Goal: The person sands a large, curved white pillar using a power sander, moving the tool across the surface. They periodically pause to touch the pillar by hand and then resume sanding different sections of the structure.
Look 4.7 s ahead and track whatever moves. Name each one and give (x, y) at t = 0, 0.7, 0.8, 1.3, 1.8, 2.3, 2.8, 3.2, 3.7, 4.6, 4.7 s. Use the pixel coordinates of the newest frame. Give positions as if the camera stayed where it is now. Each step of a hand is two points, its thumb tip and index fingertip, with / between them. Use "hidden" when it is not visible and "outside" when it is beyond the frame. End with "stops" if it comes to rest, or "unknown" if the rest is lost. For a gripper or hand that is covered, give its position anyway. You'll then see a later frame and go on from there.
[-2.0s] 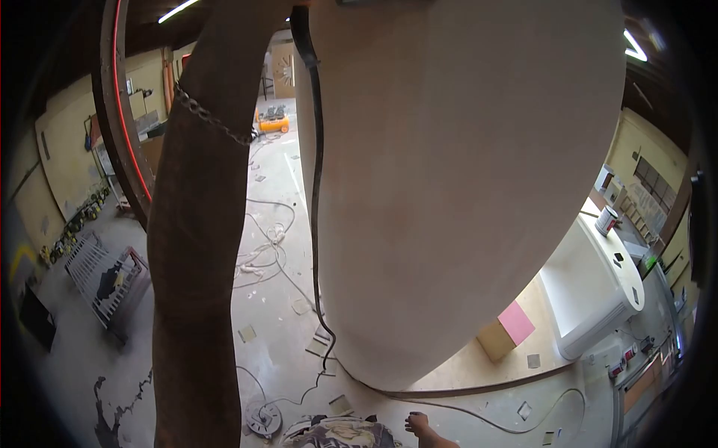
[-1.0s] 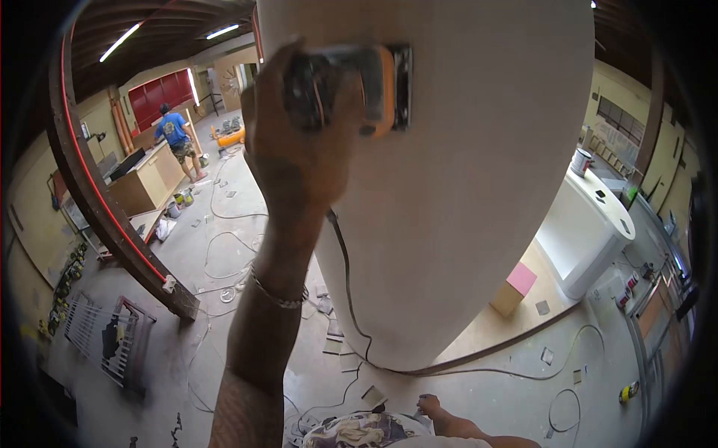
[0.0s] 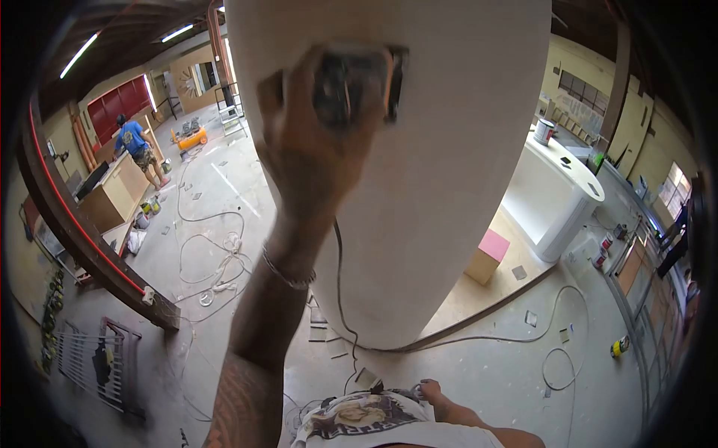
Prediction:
orange and black power sander: (359, 85) (354, 167) (359, 188) (368, 124) (369, 96) (370, 67) (366, 7) (374, 131) (400, 23) (371, 205) (370, 217)
left hand: (369, 91)/(317, 47) (365, 186)/(327, 151) (371, 212)/(336, 181) (372, 137)/(335, 92) outside (373, 54)/(322, 9) outside (370, 137)/(316, 102) outside (388, 236)/(356, 206) (391, 251)/(355, 219)
right hand: (419, 387)/(417, 381) (413, 382)/(411, 376) (413, 380)/(411, 374) (419, 387)/(417, 382) (417, 379)/(414, 374) (422, 383)/(419, 377) (426, 368)/(422, 363) (427, 370)/(423, 365) (434, 363)/(431, 359) (396, 295)/(396, 259) (396, 299)/(390, 258)

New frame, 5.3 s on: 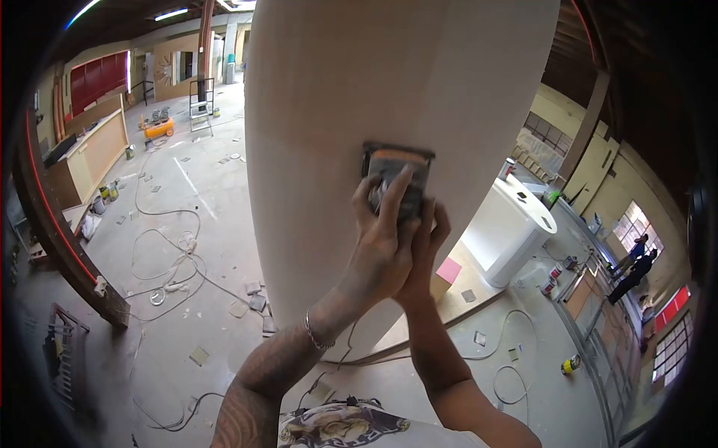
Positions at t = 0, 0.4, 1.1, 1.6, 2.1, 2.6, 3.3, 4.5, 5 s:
orange and black power sander: (396, 179) (466, 58) (406, 247) (407, 254) (424, 233) (463, 121) (493, 40) (488, 50) (471, 46)
left hand: (407, 223)/(402, 171) (426, 163)/(431, 122) (439, 94)/(459, 57) (432, 198)/(466, 186) (471, 113)/(502, 91) (407, 9)/outside (304, 17)/outside (295, 24)/outside (294, 24)/outside
right hand: (371, 243)/(428, 201) (488, 87)/(509, 40) (382, 278)/(409, 266) (381, 282)/(414, 274) (396, 268)/(431, 254) (457, 144)/(513, 111) (501, 26)/(544, 4) (500, 46)/(547, 22) (484, 46)/(531, 17)

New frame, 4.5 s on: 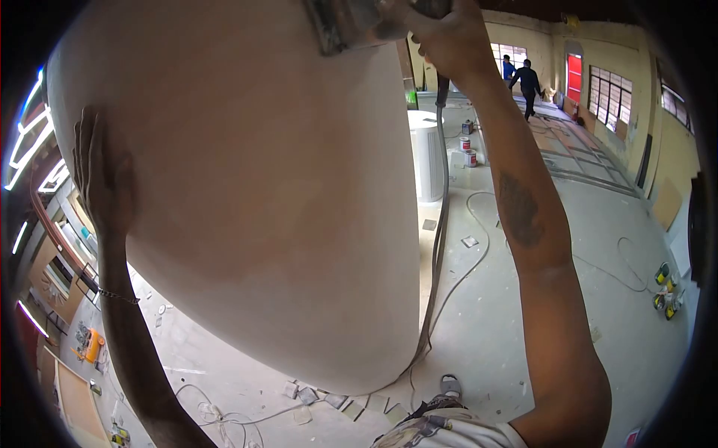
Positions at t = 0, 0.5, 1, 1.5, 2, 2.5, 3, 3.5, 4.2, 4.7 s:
orange and black power sander: (365, 19) (352, 24) (379, 149) (321, 31) (344, 33) (362, 40) (343, 40) (380, 73) (373, 176) (307, 18)
right hand: (383, 7)/outside (372, 15)/outside (382, 174)/(417, 102) (352, 5)/outside (371, 13)/outside (380, 32)/outside (373, 19)/outside (392, 76)/(434, 13) (385, 202)/(420, 140) outside

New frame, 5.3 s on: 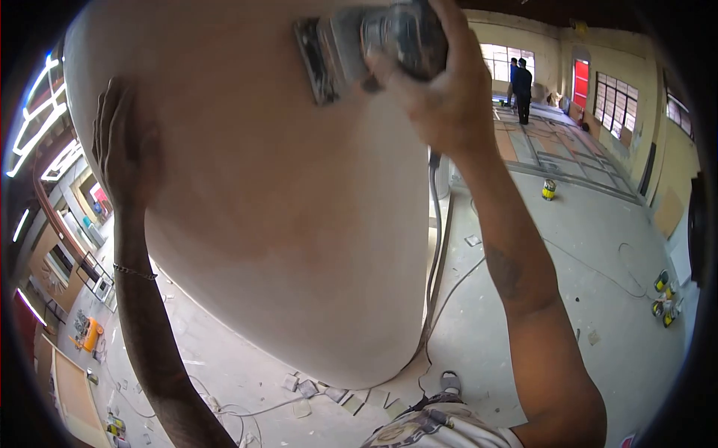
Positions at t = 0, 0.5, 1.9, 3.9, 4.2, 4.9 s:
orange and black power sander: (368, 47) (389, 147) (334, 12) hidden hidden (401, 201)
right hand: (379, 54)/outside (394, 171)/(435, 106) outside outside unknown

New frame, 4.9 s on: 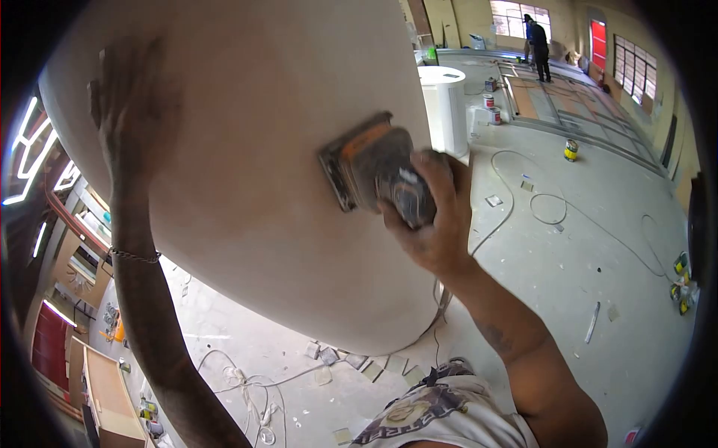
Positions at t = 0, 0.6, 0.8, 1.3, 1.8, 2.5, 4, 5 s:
orange and black power sander: (379, 170) (385, 166) (378, 125) (333, 9) outside outside (358, 141) (318, 8)
left hand: (168, 78)/(158, 32) (281, 78)/(309, 29) (266, 65)/(293, 18) (221, 5)/outside unknown
right hand: (386, 204)/(411, 155) (388, 219)/(402, 173) (383, 178)/(398, 109) (339, 30)/outside unknown

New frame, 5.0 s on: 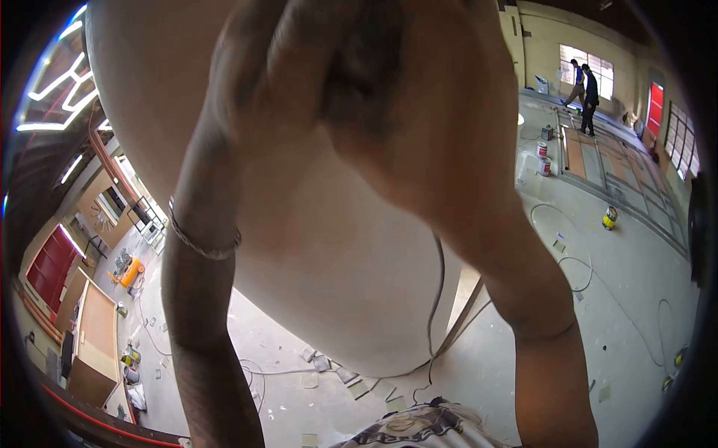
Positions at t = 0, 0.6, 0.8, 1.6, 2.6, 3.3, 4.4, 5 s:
orange and black power sander: (365, 62) (376, 61) (397, 132) (397, 194) (367, 59) (360, 103) (396, 105) (387, 46)
left hand: outside outside (375, 80)/outside (392, 284)/(406, 211) (235, 8)/outside (269, 112)/(262, 48) (320, 94)/(314, 39) outside
right hand: (345, 73)/outside (348, 78)/outside (361, 143)/(396, 23) (363, 274)/(356, 234) (331, 131)/outside (301, 176)/(296, 68) (359, 174)/(381, 66) (366, 69)/(384, 1)

